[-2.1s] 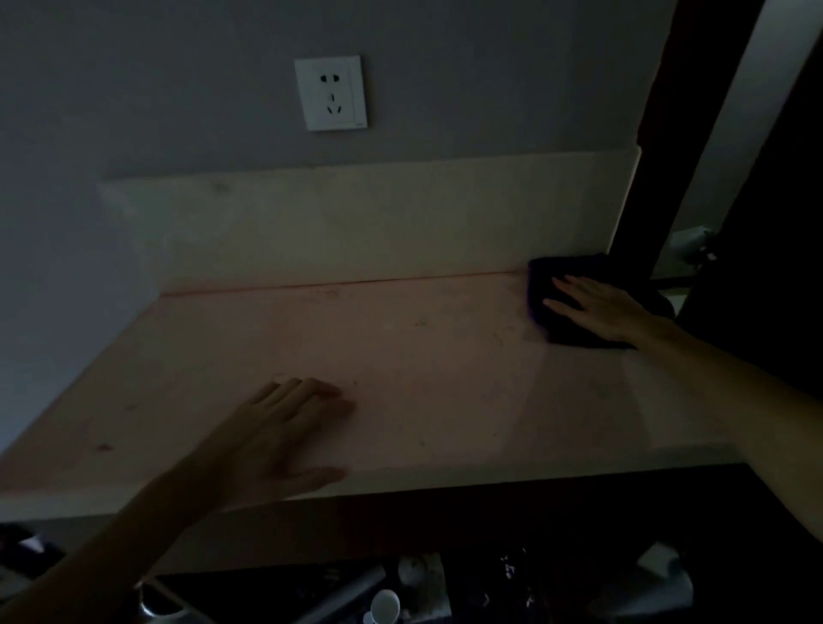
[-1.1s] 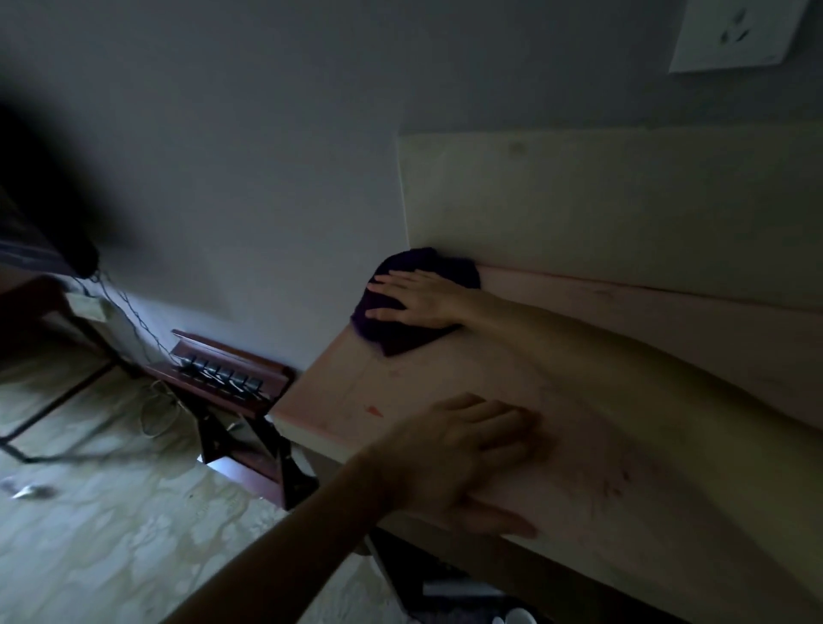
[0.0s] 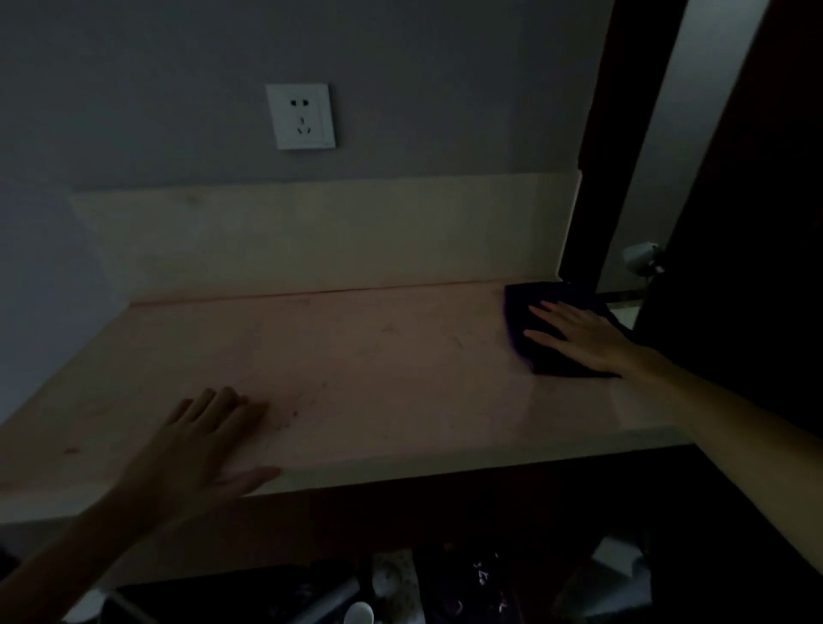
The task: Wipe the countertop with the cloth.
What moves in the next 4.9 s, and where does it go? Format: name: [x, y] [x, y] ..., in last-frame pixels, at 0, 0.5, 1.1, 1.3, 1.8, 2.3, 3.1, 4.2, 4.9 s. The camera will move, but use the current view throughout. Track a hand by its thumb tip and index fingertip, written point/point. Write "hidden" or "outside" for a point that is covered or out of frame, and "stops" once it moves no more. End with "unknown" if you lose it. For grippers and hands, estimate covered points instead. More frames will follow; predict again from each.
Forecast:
dark purple cloth: [561, 329] [383, 335] [112, 371] [151, 368] [500, 340] [591, 375] [27, 433] [585, 360] [616, 385]
left hand: [272, 464]/[253, 415] [196, 480]/[215, 423] [183, 473]/[208, 421] [181, 476]/[204, 427] [208, 467]/[207, 432] [213, 470]/[206, 440] outside [471, 419]/[463, 391] [463, 442]/[455, 407]
right hand: [535, 335]/[531, 309] [343, 348]/[348, 317] [59, 400]/[52, 370] [122, 397]/[109, 368] [470, 355]/[464, 324] [558, 384]/[557, 343] outside [557, 372]/[540, 342] [554, 391]/[537, 366]

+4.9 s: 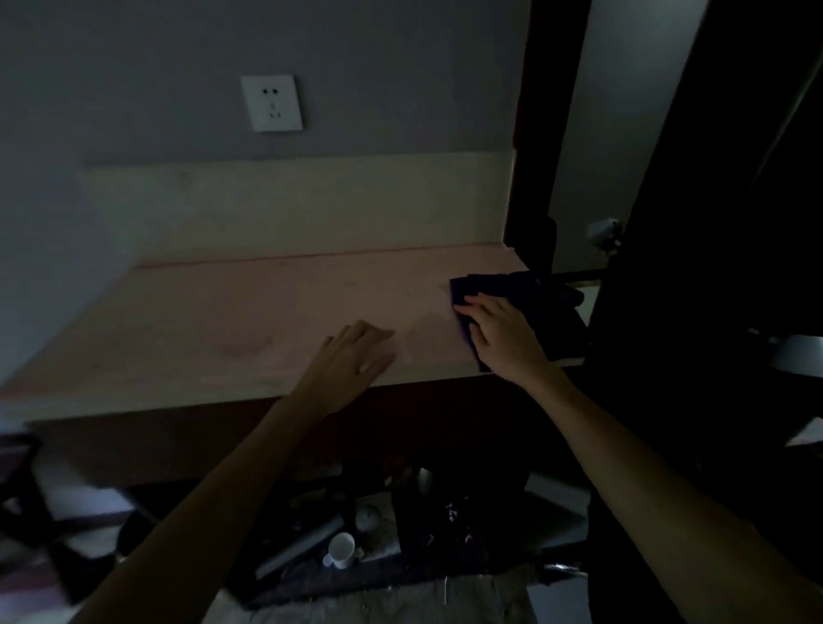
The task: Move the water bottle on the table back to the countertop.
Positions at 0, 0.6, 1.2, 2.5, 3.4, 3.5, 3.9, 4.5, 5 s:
left hand: [391, 353]/[391, 335] outside unknown
right hand: [470, 323]/[460, 306] outside outside outside outside outside outside outside outside

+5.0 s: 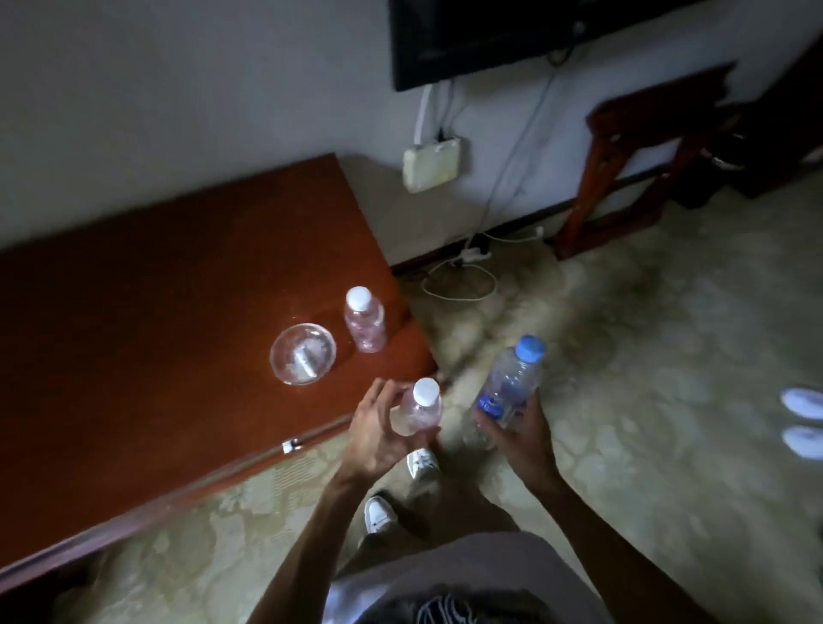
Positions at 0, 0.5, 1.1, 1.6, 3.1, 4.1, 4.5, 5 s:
tall water bottle with blue cap: [505, 390] [769, 469] outside outside outside outside outside outside
small clear bottle with white cap: [417, 409] [658, 398] outside outside outside outside outside outside
left hand: [441, 430]/[414, 394] [680, 427]/[658, 383] outside outside outside outside outside outside
right hand: [477, 418]/[502, 391] [734, 464]/[763, 469] outside outside outside outside outside outside

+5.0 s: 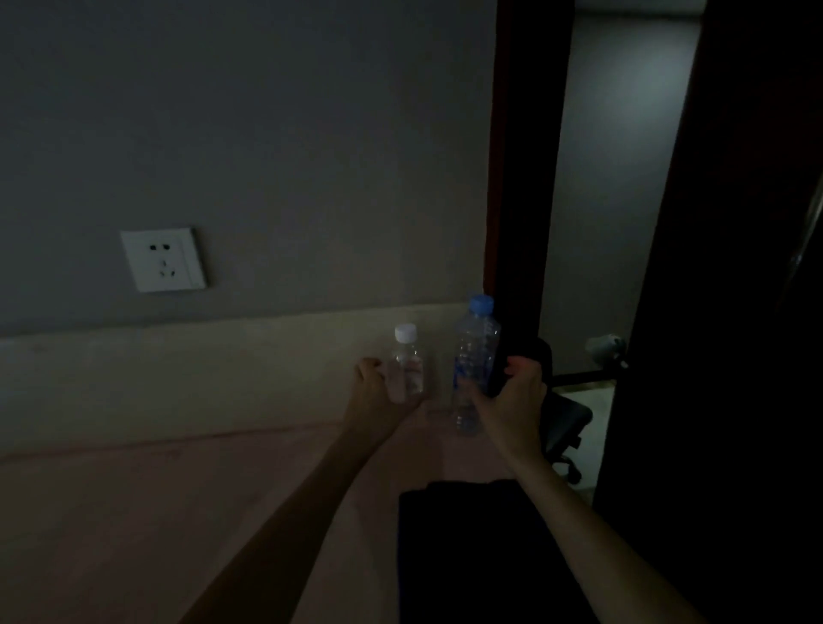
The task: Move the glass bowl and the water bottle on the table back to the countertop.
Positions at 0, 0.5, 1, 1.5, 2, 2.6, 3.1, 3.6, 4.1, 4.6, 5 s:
left hand: [430, 396]/[385, 372] [214, 592]/[185, 582] unknown
right hand: [461, 382]/[503, 367] [345, 542]/[369, 533] outside outside outside unknown

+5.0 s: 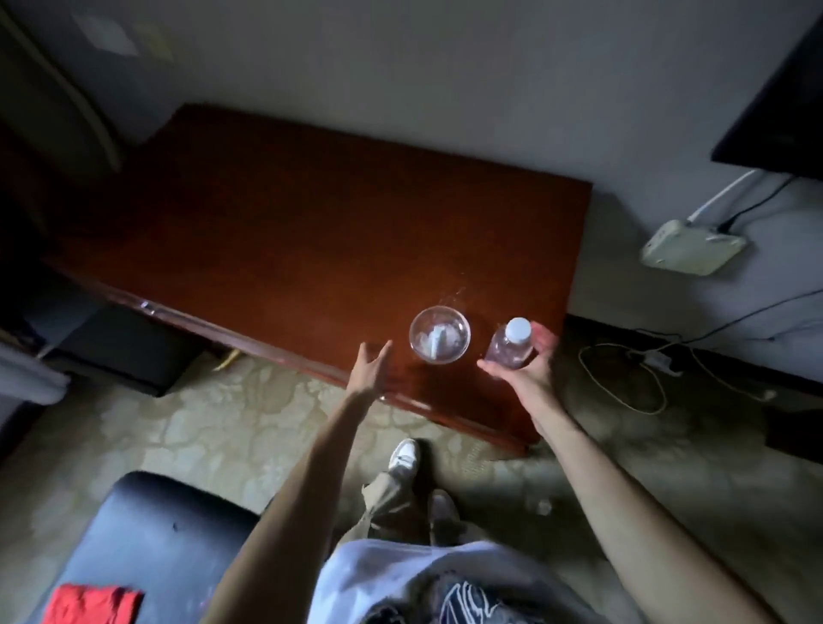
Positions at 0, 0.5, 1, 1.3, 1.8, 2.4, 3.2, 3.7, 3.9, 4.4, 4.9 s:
small clear bottle with white cap: [509, 347] [520, 352] [654, 476] outside outside outside hidden hidden hidden hidden hidden
small glass bowl: [440, 335] [447, 334] [541, 348] [665, 453] outside outside hidden hidden hidden hidden hidden
left hand: [396, 339]/[384, 355] [439, 312]/[433, 322] [535, 320]/[538, 328] [677, 421]/[683, 437] outside outside unknown
right hand: [480, 367]/[527, 331] [486, 349]/[522, 336] [619, 448]/[668, 464] [720, 577]/[756, 608] outside outside unknown

